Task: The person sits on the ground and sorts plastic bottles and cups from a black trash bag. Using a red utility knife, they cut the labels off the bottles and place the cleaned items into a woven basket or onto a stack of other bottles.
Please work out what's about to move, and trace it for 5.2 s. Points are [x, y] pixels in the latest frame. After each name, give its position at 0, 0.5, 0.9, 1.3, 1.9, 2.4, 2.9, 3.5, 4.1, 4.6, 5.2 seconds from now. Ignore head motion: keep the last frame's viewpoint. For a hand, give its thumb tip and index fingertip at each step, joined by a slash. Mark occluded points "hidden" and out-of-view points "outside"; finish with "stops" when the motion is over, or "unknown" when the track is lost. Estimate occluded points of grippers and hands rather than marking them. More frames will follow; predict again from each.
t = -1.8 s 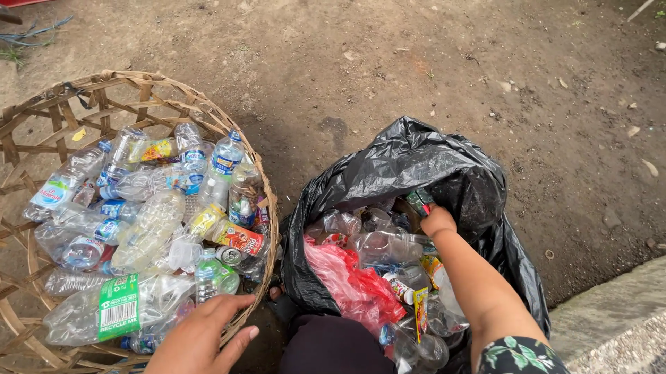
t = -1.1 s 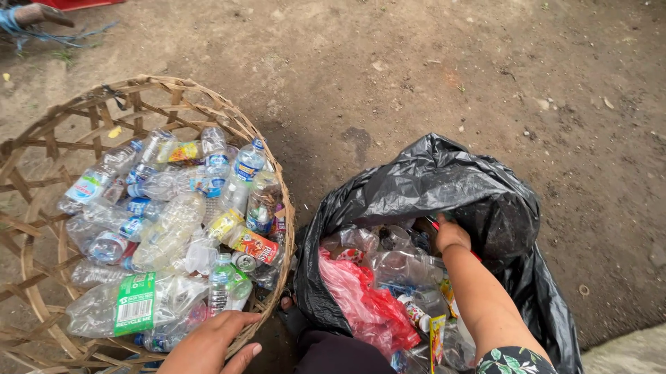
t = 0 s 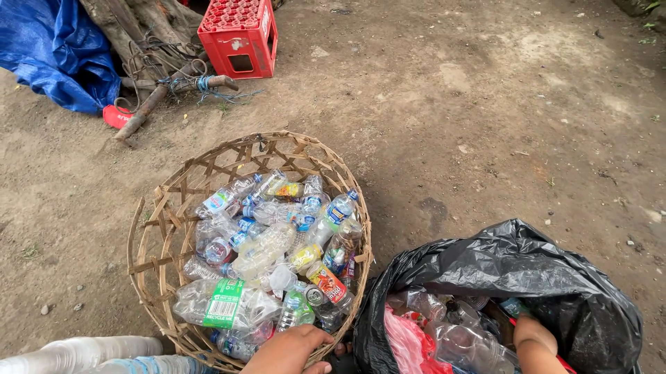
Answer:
red utility knife: [516, 324] [562, 345] outside outside outside outside outside outside outside outside outside
clear plastic cup with blue lid: [514, 310] [525, 327] [539, 370] outside outside outside [488, 370] outside outside [468, 357] [466, 360]
left hand: [324, 369]/[327, 344] outside/[358, 349] outside/[459, 353] outside/[486, 343] outside/[514, 353] outside/[516, 364] outside outside outside/[500, 355] outside/[476, 338] outside/[473, 346]
right hand: [533, 324]/[534, 315] [535, 347]/[551, 339] outside outside outside outside outside outside outside outside outside

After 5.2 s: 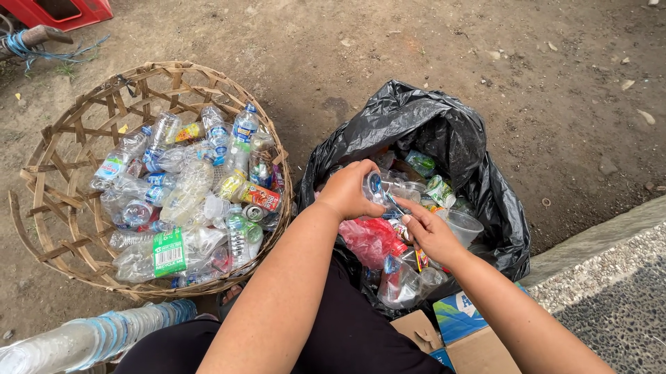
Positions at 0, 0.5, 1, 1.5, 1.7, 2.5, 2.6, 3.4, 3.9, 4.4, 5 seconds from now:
red utility knife: [410, 221] [411, 220] [421, 231] [420, 235] [416, 239] [429, 249] [440, 250] [412, 237] [408, 234] [418, 247] [431, 242]
clear plastic cup with blue lid: [373, 187] [378, 187] [374, 185] [379, 177] [386, 178] [374, 186] [368, 184] [380, 189] [377, 193] [380, 192] [385, 192]
left hand: [379, 213]/[375, 176] [388, 211]/[376, 178] [378, 207]/[372, 173] [371, 194]/[368, 153] [372, 192]/[382, 179] [366, 195]/[371, 187] [361, 195]/[363, 188] [376, 193]/[376, 194] [367, 200]/[369, 198] [380, 194]/[381, 194] [373, 198]/[375, 197]
right hand: [406, 218]/[395, 199] [406, 210]/[398, 193] [411, 205]/[403, 186] [409, 208]/[399, 191] [408, 208]/[400, 193] [423, 208]/[418, 192] [432, 212]/[430, 200] [395, 221]/[390, 198] [395, 222]/[385, 204] [399, 213]/[389, 200] [413, 208]/[403, 191]

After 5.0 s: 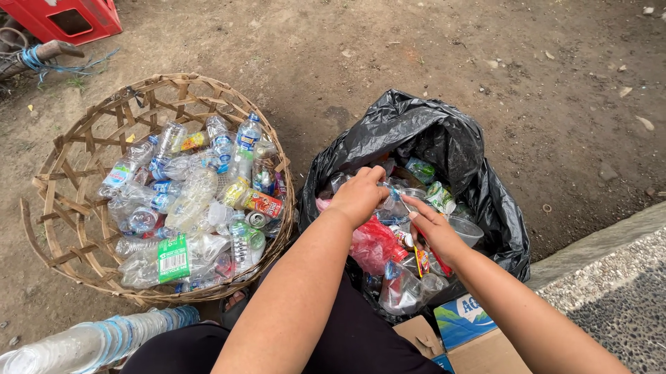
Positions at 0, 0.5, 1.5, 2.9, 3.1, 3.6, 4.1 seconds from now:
red utility knife: [432, 247] [420, 248] [465, 252] [423, 236] [419, 241] [424, 234] [428, 230]
left hand: [374, 204]/[375, 203] [384, 216]/[383, 196] [380, 208]/[378, 205] [379, 194]/[377, 194] stops
right hand: [413, 214]/[403, 197] [410, 218]/[403, 206] [450, 214]/[447, 204] [406, 215]/[411, 210] [409, 208]/[408, 207] [405, 212]/[409, 207] [412, 202]/[413, 200]

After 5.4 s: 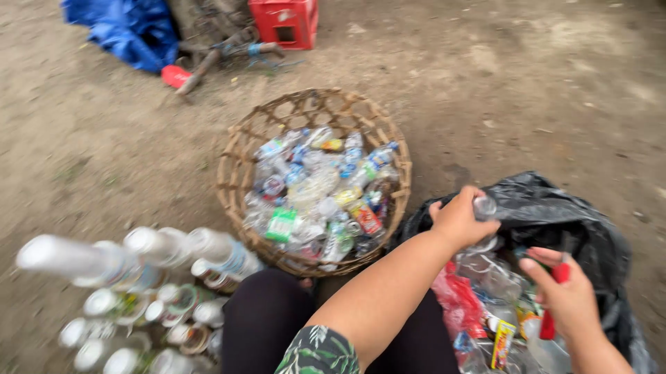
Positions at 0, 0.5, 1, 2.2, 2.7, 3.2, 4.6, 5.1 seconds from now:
red utility knife: [555, 291] hidden hidden [349, 237] [333, 243] [401, 209] [529, 248] [528, 250]
clear plastic cup with blue lid: [482, 220] [242, 180] [142, 304] [185, 308] [207, 306] hidden hidden hidden
left hand: [492, 226]/[477, 199] [214, 178]/[208, 181] [161, 312]/[133, 305] [193, 314]/[184, 296] [206, 316]/[191, 298] [250, 244]/[233, 220] [337, 220]/[337, 200] [330, 226]/[332, 205]

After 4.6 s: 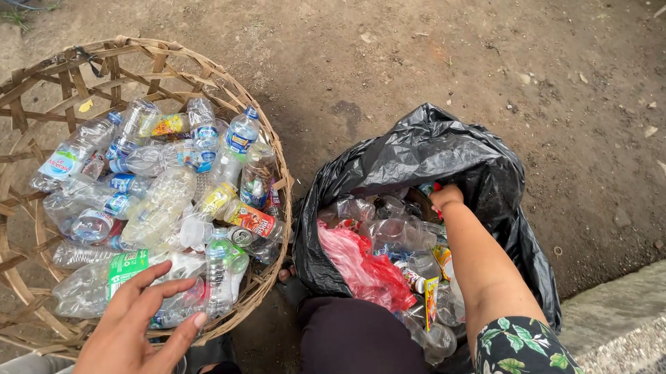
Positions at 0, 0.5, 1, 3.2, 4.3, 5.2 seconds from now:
red utility knife: [436, 193] [437, 198] [438, 203] [425, 193] [505, 333] [465, 299]
clear plastic cup with purple lid: hidden hidden hidden [419, 189] [449, 276] [432, 258]
right hand: [433, 193]/[441, 194] [443, 184]/[448, 181] [434, 207]/[438, 201] [422, 203]/[429, 198] [467, 327]/[476, 291] [435, 297]/[443, 260]

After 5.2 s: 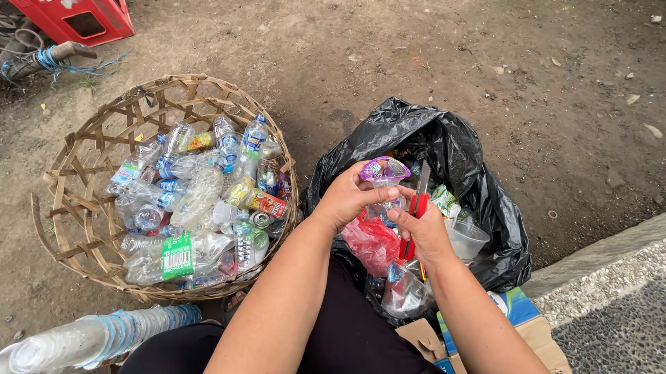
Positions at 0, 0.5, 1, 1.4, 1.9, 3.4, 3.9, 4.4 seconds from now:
red utility knife: [415, 213] [412, 209] [430, 210] [444, 200] [443, 214] [451, 216] [447, 214] [443, 215]
clear plastic cup with purple lid: [383, 182] [383, 177] [387, 173] [403, 192] [419, 190] [404, 202] [404, 199] [408, 186]
left hand: [398, 194]/[385, 164] [395, 177]/[380, 164] [404, 199]/[385, 157] [403, 224]/[398, 166] [403, 211]/[395, 177] [395, 227]/[390, 176] [405, 225]/[405, 182] [401, 206]/[403, 170]
right hand: [391, 212]/[398, 190] [394, 195]/[398, 186] [415, 187]/[411, 178] [422, 187]/[420, 182] [429, 203]/[428, 199] [427, 206]/[433, 206] [423, 202]/[427, 204] [428, 194]/[428, 199]

